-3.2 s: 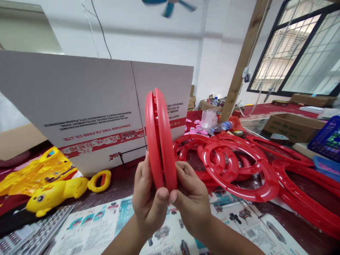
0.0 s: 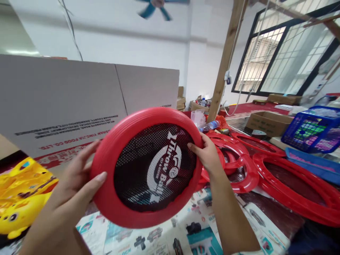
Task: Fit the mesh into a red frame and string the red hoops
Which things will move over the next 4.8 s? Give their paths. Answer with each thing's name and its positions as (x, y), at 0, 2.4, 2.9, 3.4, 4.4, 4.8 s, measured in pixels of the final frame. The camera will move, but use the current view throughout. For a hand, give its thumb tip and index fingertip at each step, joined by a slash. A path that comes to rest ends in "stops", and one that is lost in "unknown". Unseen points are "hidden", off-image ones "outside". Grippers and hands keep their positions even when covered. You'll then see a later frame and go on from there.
red plastic ring frame: (147, 167) (153, 203) (150, 204) (133, 168) (129, 167) (130, 163)
red frame with black mesh: (154, 166) (155, 190) (150, 191) (138, 159) (135, 159) (135, 159)
right hand: (188, 143)/(191, 132) (163, 220)/(173, 190) (165, 225)/(162, 192) (154, 191)/(153, 164) (142, 200)/(140, 163) (146, 180)/(141, 157)

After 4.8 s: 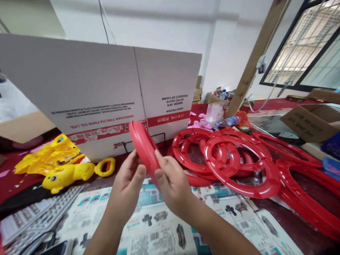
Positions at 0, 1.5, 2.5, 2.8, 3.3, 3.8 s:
red plastic ring frame: (143, 152) (109, 197) (146, 189) (147, 188) stops
red frame with black mesh: (148, 149) (150, 176) (159, 182) stops
left hand: (146, 162)/(143, 150) (114, 220)/(101, 183) (163, 241)/(146, 202) (163, 242)/(147, 199) (158, 247)/(142, 207) (160, 250)/(144, 210)
right hand: (158, 172)/(154, 149) (174, 162)/(166, 144) unknown

